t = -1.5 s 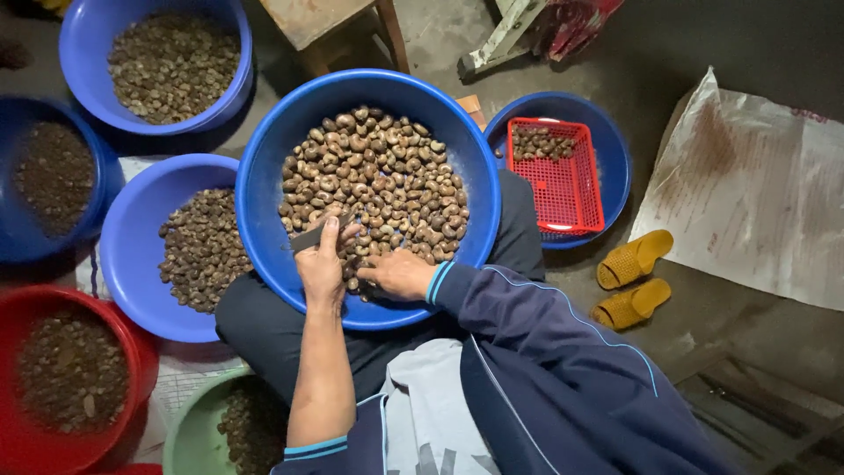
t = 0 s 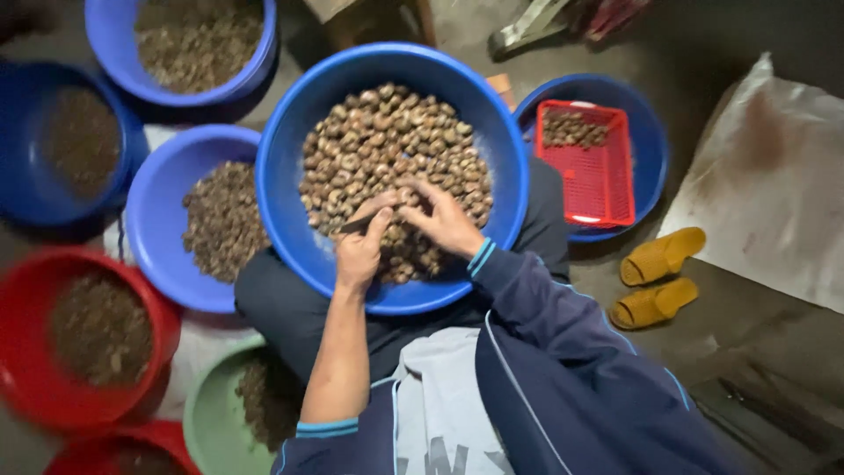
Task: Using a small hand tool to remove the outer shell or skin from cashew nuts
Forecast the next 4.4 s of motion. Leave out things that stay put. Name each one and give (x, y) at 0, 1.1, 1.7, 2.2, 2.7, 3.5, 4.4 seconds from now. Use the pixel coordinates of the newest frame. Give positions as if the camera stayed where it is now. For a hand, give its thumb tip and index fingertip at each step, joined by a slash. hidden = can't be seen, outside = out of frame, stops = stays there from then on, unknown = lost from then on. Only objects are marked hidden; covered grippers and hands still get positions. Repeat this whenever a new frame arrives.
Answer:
small dark peeling knife: (360, 224) (351, 218) (349, 218) stops
left hand: (390, 209)/(396, 202) (383, 205)/(389, 196) (379, 203)/(384, 195) stops

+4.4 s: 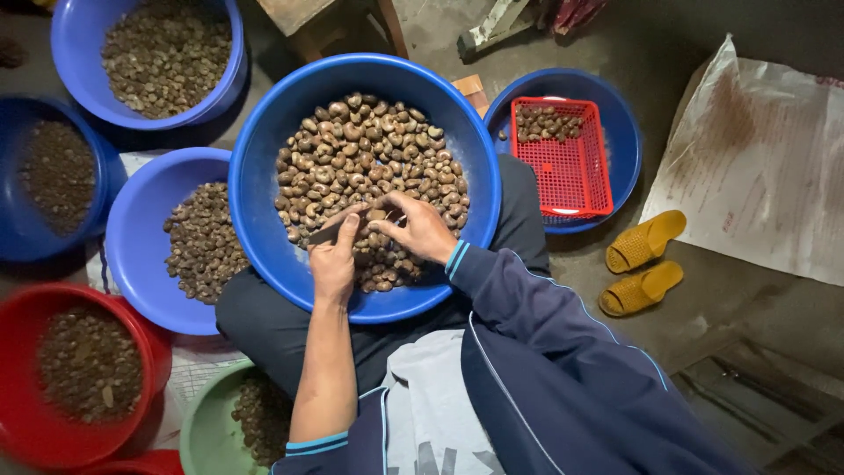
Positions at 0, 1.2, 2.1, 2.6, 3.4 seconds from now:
small dark peeling knife: (328, 232) (303, 224) (303, 226) (300, 228) (339, 246)
left hand: (359, 218)/(363, 211) (331, 213)/(333, 204) (328, 212)/(335, 208) (325, 211)/(332, 210) (361, 225)/(363, 211)
right hand: (379, 225)/(379, 206) (457, 171)/(461, 156) (374, 258)/(370, 255) (375, 253)/(372, 249) (383, 205)/(378, 195)

